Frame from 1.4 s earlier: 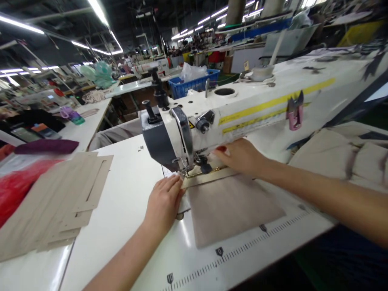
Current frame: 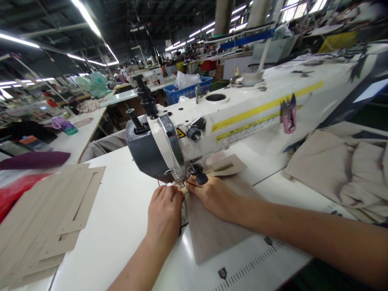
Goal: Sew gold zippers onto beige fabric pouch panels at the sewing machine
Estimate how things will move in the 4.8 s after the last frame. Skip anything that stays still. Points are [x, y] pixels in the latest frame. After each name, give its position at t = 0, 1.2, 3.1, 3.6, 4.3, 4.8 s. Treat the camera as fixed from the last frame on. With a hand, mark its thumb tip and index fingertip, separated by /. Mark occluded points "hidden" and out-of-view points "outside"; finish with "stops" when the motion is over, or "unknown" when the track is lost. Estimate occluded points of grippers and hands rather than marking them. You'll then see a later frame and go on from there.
beige pouch panel with gold zipper and slotted trim: [221, 212] [215, 208] [226, 189] [225, 222] [227, 229] [226, 230]
left hand: [183, 194]/[184, 195] [179, 190]/[181, 192] [174, 196]/[176, 196] [182, 221]/[190, 220] [180, 209]/[185, 212] [180, 208]/[185, 214]
right hand: [190, 188]/[188, 191] [191, 185]/[191, 188] [188, 224]/[185, 219] [207, 181]/[204, 169] [214, 171]/[208, 176] [211, 162]/[210, 170]

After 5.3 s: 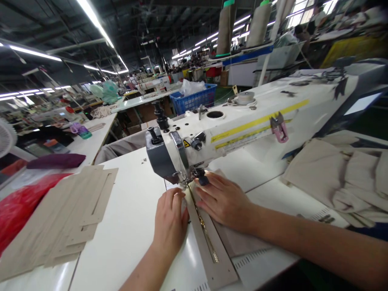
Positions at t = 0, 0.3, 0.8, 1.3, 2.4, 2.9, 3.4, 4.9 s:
beige pouch panel with gold zipper and slotted trim: [223, 226] [224, 220] [223, 215] [218, 203] [211, 190] [210, 190] [210, 188] [210, 179]
left hand: [181, 206]/[187, 200] [189, 207]/[196, 199] [188, 203]/[194, 197] [188, 212]/[196, 203] [184, 201]/[192, 196] [182, 200]/[190, 199] [182, 202]/[191, 197] [185, 199]/[190, 197]
right hand: [199, 199]/[198, 193] [202, 202]/[193, 191] [200, 197]/[193, 193] [201, 209]/[196, 207] [194, 191]/[190, 191] [193, 190]/[189, 190] unknown

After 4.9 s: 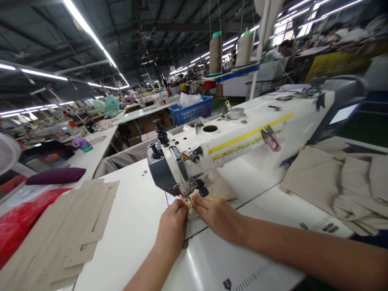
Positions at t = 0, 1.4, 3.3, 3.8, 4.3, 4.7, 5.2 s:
beige pouch panel with gold zipper and slotted trim: [211, 190] [212, 191] [214, 207] [236, 224] [234, 221] [226, 219] [224, 218]
left hand: [186, 211]/[191, 209] [186, 207]/[190, 207] [182, 228]/[186, 240] [232, 264]/[234, 230] [185, 217]/[189, 211] [187, 212]/[191, 210] [186, 209]/[190, 210]
right hand: [197, 212]/[192, 207] [196, 204]/[194, 205] unknown

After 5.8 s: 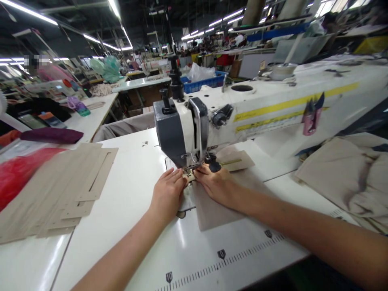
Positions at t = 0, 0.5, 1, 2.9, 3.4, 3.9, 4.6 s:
beige pouch panel with gold zipper: hidden hidden hidden outside outside [235, 251] [243, 244]
right hand: [200, 178]/[195, 179] [199, 175]/[197, 180] [197, 177]/[195, 177] [378, 222]/[366, 190] unknown

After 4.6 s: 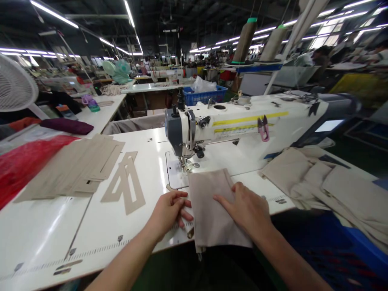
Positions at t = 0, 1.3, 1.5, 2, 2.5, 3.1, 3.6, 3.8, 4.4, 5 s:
beige pouch panel with gold zipper: [215, 209] [216, 196] [217, 192] [214, 196] [214, 196] [213, 196] [215, 195] [213, 197] [212, 205] [206, 198]
beige slotted zipper trim strip: [131, 186] [131, 186] [131, 186] [131, 186] [131, 186] [135, 188] [163, 225] [165, 219] [186, 215] [178, 203]
left hand: [187, 199]/[190, 197] [201, 220]/[196, 181] [202, 220]/[197, 181] [200, 222]/[193, 175] [202, 223]/[194, 178] [155, 234]/[149, 195] [158, 243]/[167, 214] [152, 215]/[167, 200] [179, 189]/[191, 180] [173, 188]/[187, 178]
right hand: [218, 195]/[233, 194] [227, 181]/[226, 171] [234, 185]/[232, 175] [201, 185]/[199, 169] [207, 201]/[205, 179] [197, 191]/[191, 177] [197, 187]/[190, 174] [196, 187]/[190, 174] [196, 193]/[188, 178] [192, 192]/[186, 175]

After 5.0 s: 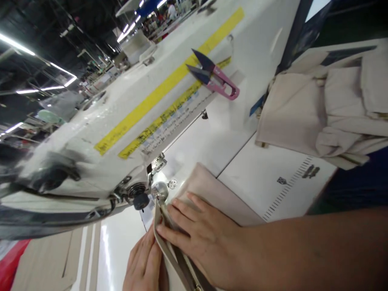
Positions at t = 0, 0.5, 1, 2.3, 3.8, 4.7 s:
beige pouch panel with gold zipper: [209, 226] [206, 227] [206, 231] [216, 240] [194, 218] [198, 219]
beige slotted zipper trim strip: [179, 259] [177, 259] [177, 263] [197, 275] [181, 239] [185, 243]
left hand: [156, 256]/[163, 231] [157, 256]/[164, 231] [156, 257]/[167, 231] [162, 261]/[170, 232] [157, 229]/[163, 209] [158, 227]/[163, 209]
right hand: [179, 256]/[160, 227] [179, 251]/[160, 229] [179, 256]/[161, 228] [187, 255]/[167, 226] [183, 224]/[158, 210] [185, 224]/[161, 209]

